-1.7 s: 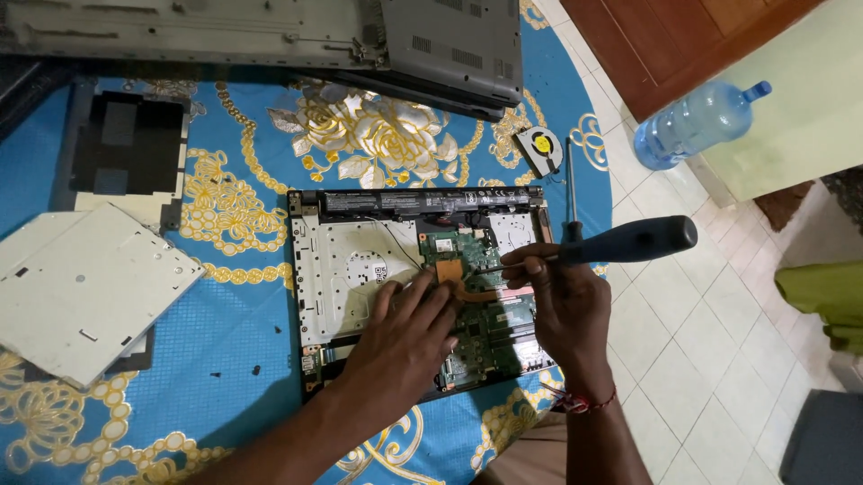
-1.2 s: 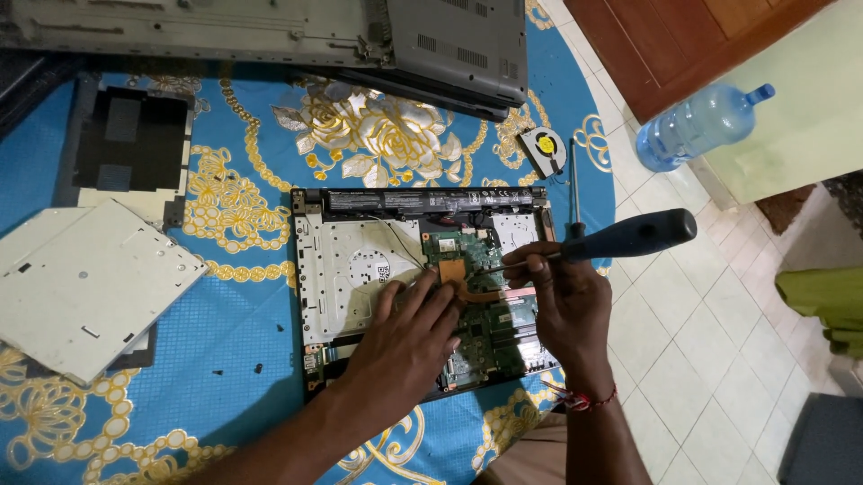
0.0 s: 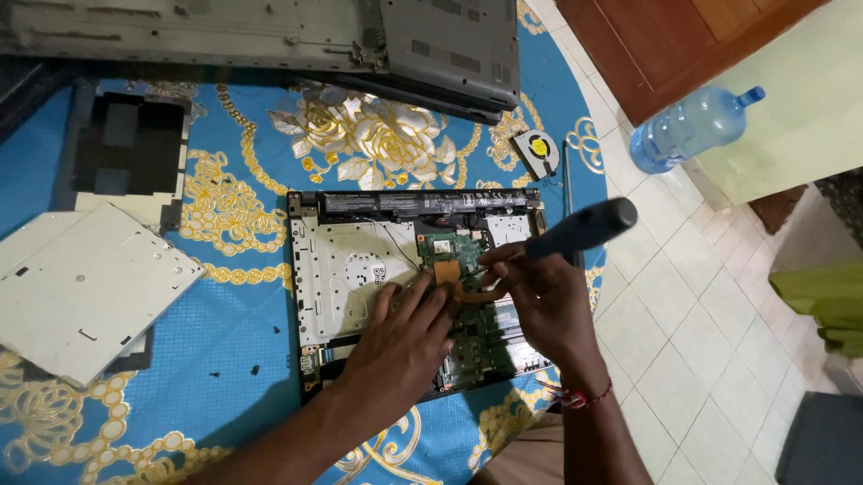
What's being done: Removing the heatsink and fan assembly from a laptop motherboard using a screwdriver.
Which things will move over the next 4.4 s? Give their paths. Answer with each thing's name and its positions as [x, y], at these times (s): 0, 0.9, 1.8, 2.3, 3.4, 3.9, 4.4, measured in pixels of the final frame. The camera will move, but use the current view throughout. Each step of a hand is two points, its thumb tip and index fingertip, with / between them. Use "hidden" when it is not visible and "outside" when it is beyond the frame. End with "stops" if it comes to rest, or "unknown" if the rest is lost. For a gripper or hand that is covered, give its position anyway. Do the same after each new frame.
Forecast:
blue-handled screwdriver: [553, 241] [590, 240] [562, 241] [512, 242] [559, 232] [604, 268] [658, 354]
left hand: [448, 344]/[450, 308] [279, 319]/[275, 318] [238, 381]/[238, 397] [250, 379]/[250, 379] [329, 295]/[349, 275] [440, 302]/[441, 293] [449, 332]/[459, 332]
right hand: [497, 273]/[492, 262] [509, 263]/[504, 257] [488, 256]/[498, 261] [482, 268]/[482, 269] [489, 262]/[504, 263] [515, 267]/[512, 276] [562, 336]/[561, 331]

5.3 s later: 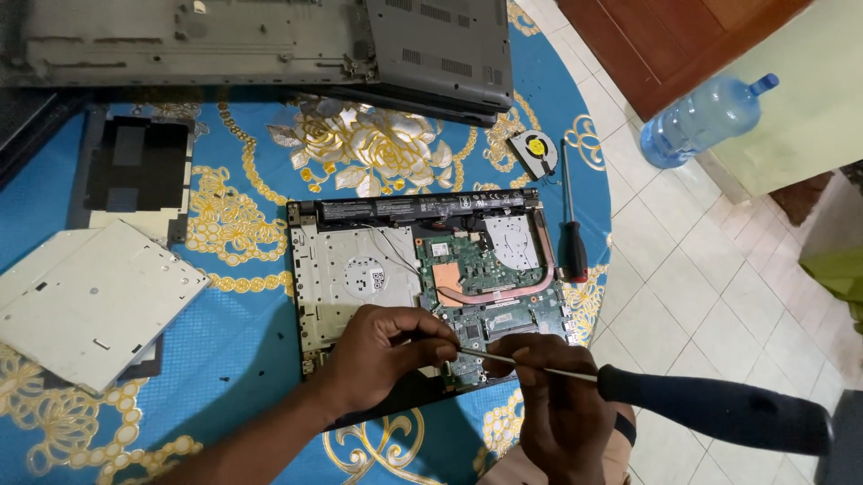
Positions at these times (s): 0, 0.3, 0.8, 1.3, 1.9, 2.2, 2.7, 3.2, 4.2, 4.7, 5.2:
blue-handled screwdriver: [647, 391] [642, 374] [614, 323] [542, 288] [531, 281] [531, 279] [523, 287] [505, 258] [503, 267] [510, 301] [522, 286]
left hand: [452, 358]/[456, 351] [446, 352]/[454, 343] [421, 311]/[429, 292] [403, 326]/[424, 308] [402, 324]/[422, 306] [404, 322]/[426, 300] [396, 325]/[423, 308] [394, 326]/[422, 307] [393, 329]/[412, 319] [390, 337]/[426, 303] [394, 338]/[424, 302]
right hand: [521, 368]/[525, 359] [525, 359]/[528, 346] [514, 321]/[511, 308] [464, 303]/[456, 303] [458, 299]/[451, 296] [457, 299]/[450, 300] [435, 303]/[453, 299] [445, 298]/[439, 291] [454, 300]/[445, 299] [448, 310]/[450, 308] [453, 307]/[468, 301]

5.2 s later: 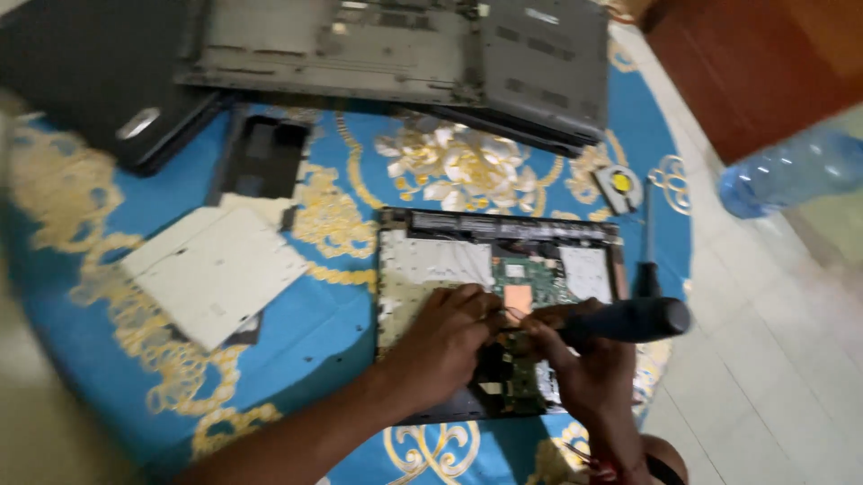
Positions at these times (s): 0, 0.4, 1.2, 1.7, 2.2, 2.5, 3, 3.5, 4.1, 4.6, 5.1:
blue-handled screwdriver: [607, 321] [550, 320] [582, 322] [813, 450] [665, 384] [659, 382] [651, 379] [638, 375] [629, 372] stops
laptop cooling fan: [618, 187] [618, 187] [618, 187] [618, 187] [618, 187] [620, 178] [637, 183] [583, 263] [574, 260] [575, 261] [582, 258]
left hand: [470, 351]/[504, 321] [481, 349]/[507, 332] [487, 347]/[524, 323] [526, 339]/[523, 311] [614, 234]/[628, 199] [612, 204]/[622, 166] [627, 216]/[673, 163] [569, 294]/[636, 255] [570, 278]/[603, 246] [606, 305]/[612, 255] [601, 297]/[637, 249]
right hand: [532, 331]/[548, 327] [519, 334]/[524, 330] [554, 341]/[563, 337] [777, 436]/[778, 429] [649, 394]/[642, 383] [645, 393]/[639, 380] [640, 391]/[633, 379] [628, 386]/[621, 378] [621, 380]/[609, 383] stops

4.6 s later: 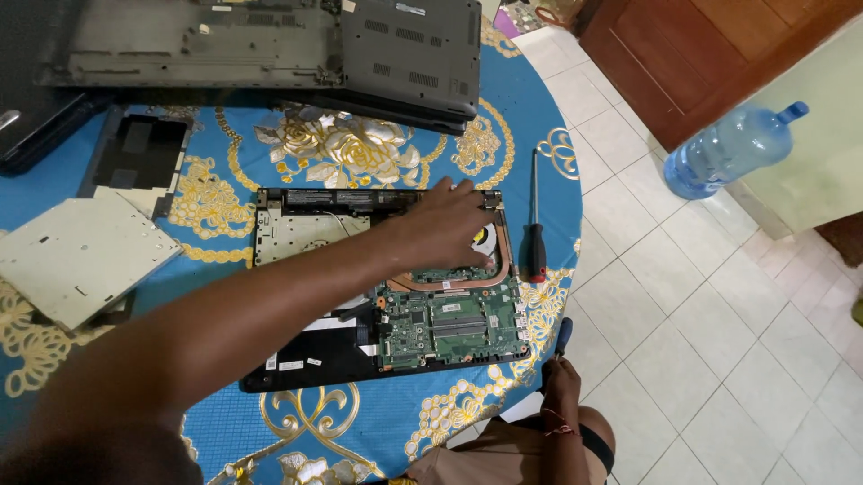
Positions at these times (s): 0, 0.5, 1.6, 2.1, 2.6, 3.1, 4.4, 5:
left hand: [486, 268]/[490, 221] [482, 261]/[510, 212] [445, 257]/[458, 228] [451, 261]/[456, 240] [453, 267]/[464, 238] [456, 267]/[464, 241] unknown

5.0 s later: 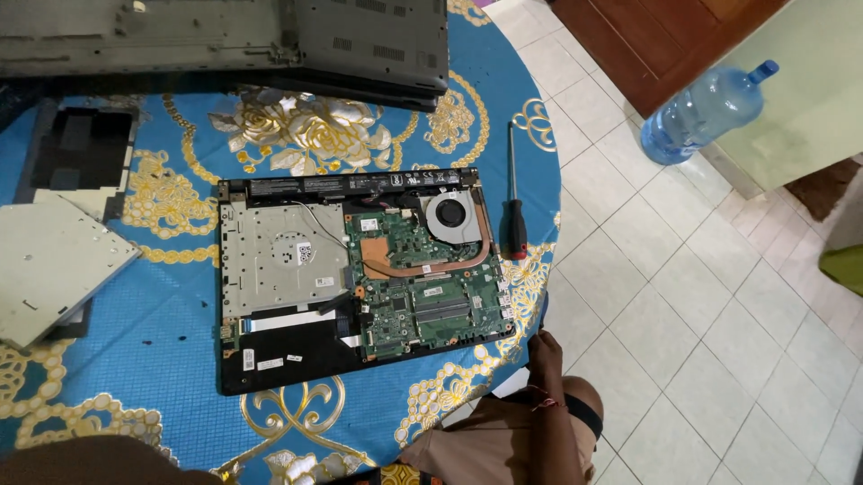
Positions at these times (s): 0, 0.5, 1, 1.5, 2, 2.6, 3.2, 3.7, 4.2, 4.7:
blue-handled screwdriver: [543, 317] hidden hidden hidden hidden hidden hidden [620, 332] [616, 313] [587, 301]
laptop cooling fan: [452, 216] [452, 216] [450, 236] [454, 269] [449, 271] [436, 257] [431, 242] [444, 237] [455, 240] [456, 245]
right hand: [531, 331]/[527, 334] [532, 340]/[525, 336] [529, 332]/[526, 336] [518, 328]/[517, 334] [508, 343]/[508, 348] [516, 324]/[516, 328] [513, 338]/[514, 344] [613, 333]/[607, 325] [572, 287]/[552, 282] [549, 276]/[530, 273]

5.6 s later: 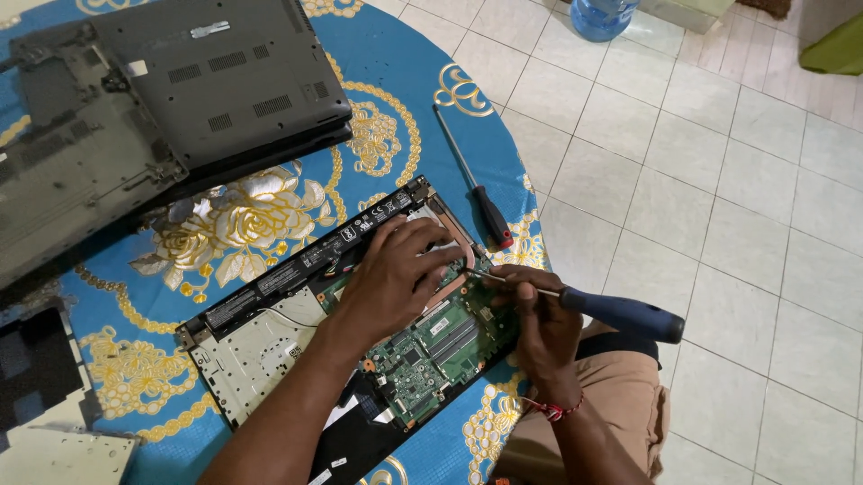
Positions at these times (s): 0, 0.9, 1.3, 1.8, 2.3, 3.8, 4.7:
blue-handled screwdriver: [577, 300] [567, 309] [579, 308] [570, 307] [566, 315] [568, 312] [562, 310]
left hand: [438, 266]/[458, 257] [442, 270]/[445, 268] [438, 270]/[449, 268] [442, 270]/[450, 267] [443, 255]/[450, 254] [443, 269]/[443, 269] [442, 274]/[441, 271]
right hand: [527, 284]/[511, 281] [513, 287]/[499, 283] [527, 285]/[511, 280] [514, 286]/[499, 282] [506, 284]/[493, 282] [510, 291]/[494, 284] [502, 289]/[488, 283]

